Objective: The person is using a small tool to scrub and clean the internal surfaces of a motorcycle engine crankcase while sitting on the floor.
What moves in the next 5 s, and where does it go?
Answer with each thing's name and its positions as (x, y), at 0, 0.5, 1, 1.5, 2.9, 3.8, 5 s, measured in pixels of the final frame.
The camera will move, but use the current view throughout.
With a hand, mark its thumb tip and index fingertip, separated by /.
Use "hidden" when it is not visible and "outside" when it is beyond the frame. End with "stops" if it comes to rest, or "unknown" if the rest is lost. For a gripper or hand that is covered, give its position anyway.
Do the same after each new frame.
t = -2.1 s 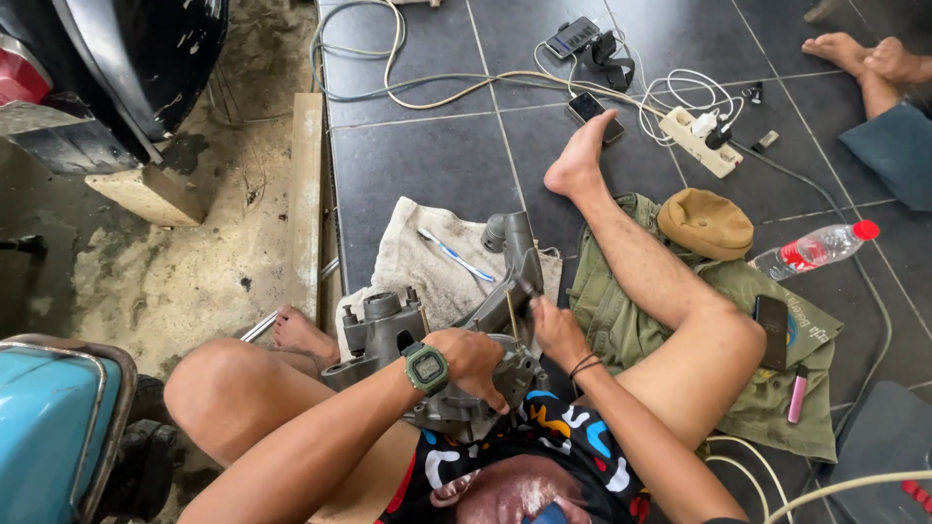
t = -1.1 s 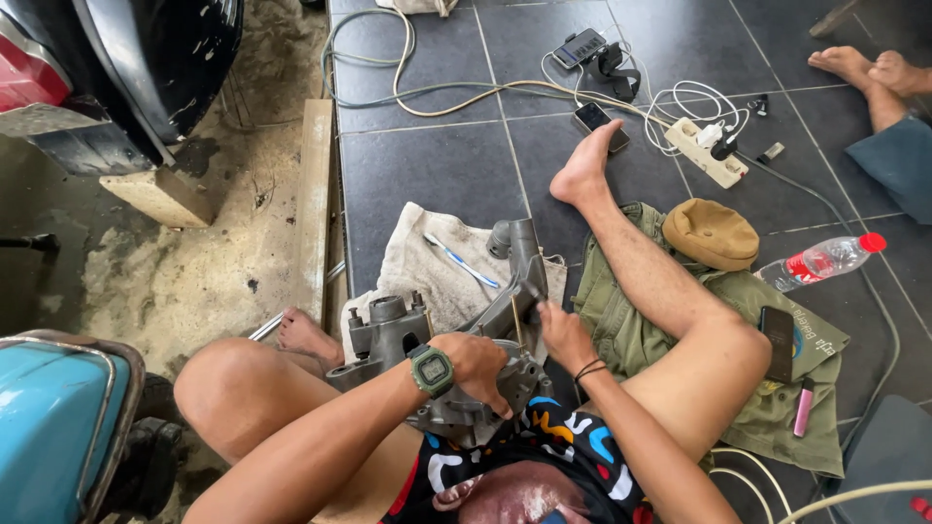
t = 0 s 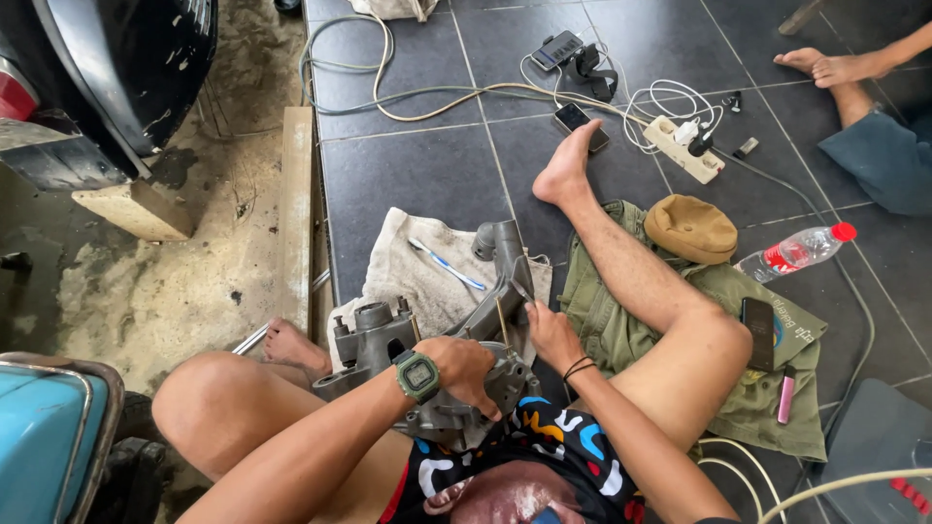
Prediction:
small metal scrubbing tool: (523, 294) (508, 339) (519, 298) (507, 333) (504, 334) (515, 311) (517, 315)
left hand: (500, 412)/(464, 385) (500, 413)/(466, 382) (501, 417)/(469, 381) (498, 415)/(471, 372) (495, 425)/(489, 372) (499, 422)/(488, 365) (497, 417)/(459, 388)
right hand: (527, 307)/(532, 316) (507, 347)/(509, 343) (523, 311)/(530, 317) (516, 347)/(511, 333) (512, 352)/(524, 353) (526, 325)/(534, 338) (524, 325)/(531, 333)

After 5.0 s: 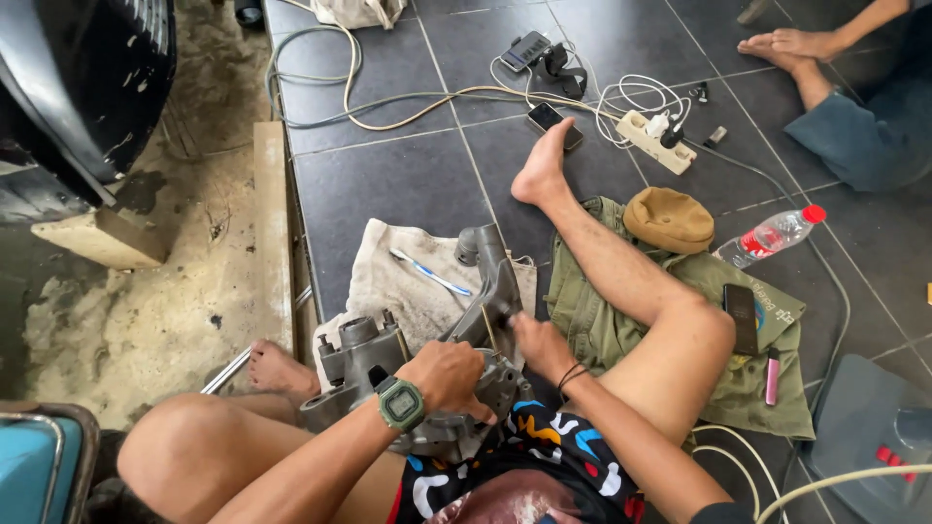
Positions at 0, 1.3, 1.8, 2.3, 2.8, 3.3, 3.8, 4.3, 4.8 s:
left hand: (490, 417)/(451, 391) (495, 414)/(446, 394) (496, 414)/(448, 396) (486, 425)/(448, 391) (493, 412)/(459, 381) (484, 414)/(463, 376) (476, 416)/(454, 388) (479, 413)/(466, 387) (478, 414)/(469, 391)

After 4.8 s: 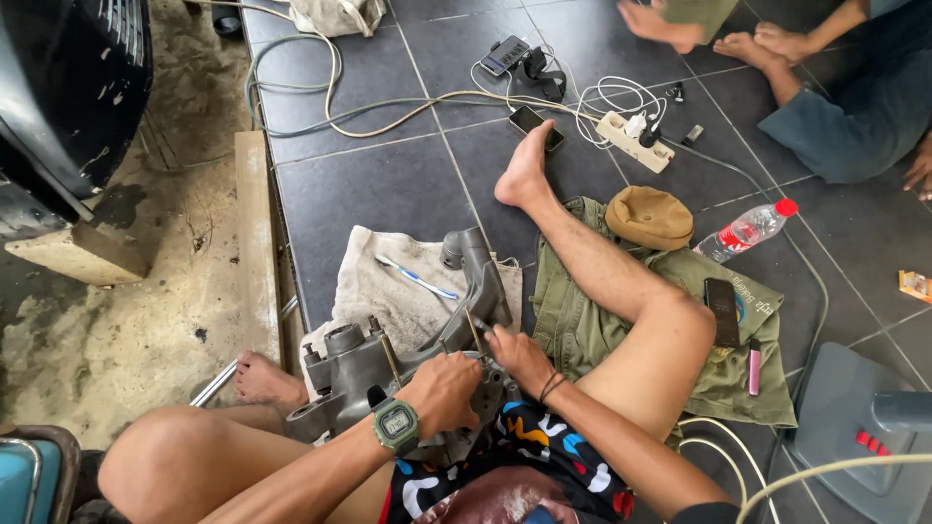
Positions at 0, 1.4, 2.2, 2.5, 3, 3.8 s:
small metal scrubbing tool: (482, 326) (486, 312) (492, 304) (496, 300) (486, 328) (488, 308)
right hand: (492, 336)/(501, 348) (492, 323)/(502, 331) (496, 318)/(502, 325) (501, 312)/(507, 320) (491, 335)/(498, 338) (493, 320)/(501, 326)

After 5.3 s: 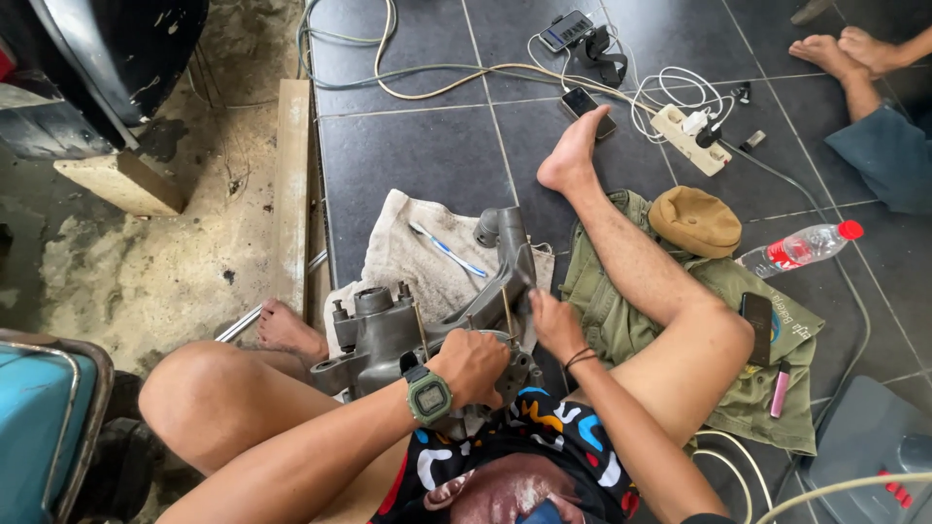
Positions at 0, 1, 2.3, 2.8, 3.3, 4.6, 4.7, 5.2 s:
small metal scrubbing tool: (527, 285) (516, 289) (514, 295) (514, 295) (508, 314) (511, 301) (511, 304) (502, 314)
right hand: (528, 294)/(532, 306) (523, 301)/(527, 301) (518, 306)/(521, 317) (520, 307)/(527, 307) (512, 321)/(519, 320) (517, 314)/(522, 318) (517, 315)/(523, 319) (513, 329)/(514, 318)

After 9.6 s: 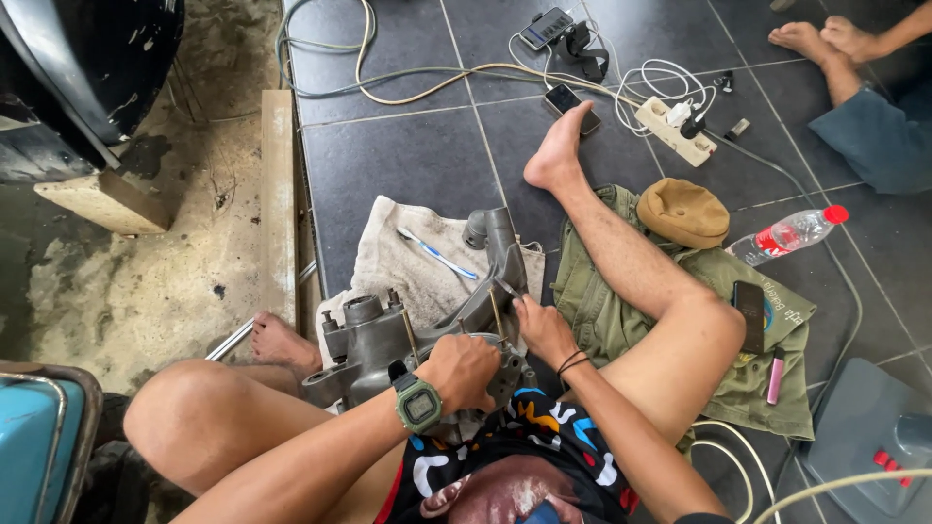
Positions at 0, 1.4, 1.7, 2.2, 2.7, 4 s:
small metal scrubbing tool: (510, 291) (508, 295) (514, 291) (502, 313) (511, 290) (517, 283)
right hand: (516, 303)/(521, 304) (514, 308)/(520, 306) (517, 301)/(523, 317) (506, 321)/(513, 322) (516, 303)/(522, 302) (523, 294)/(529, 309)

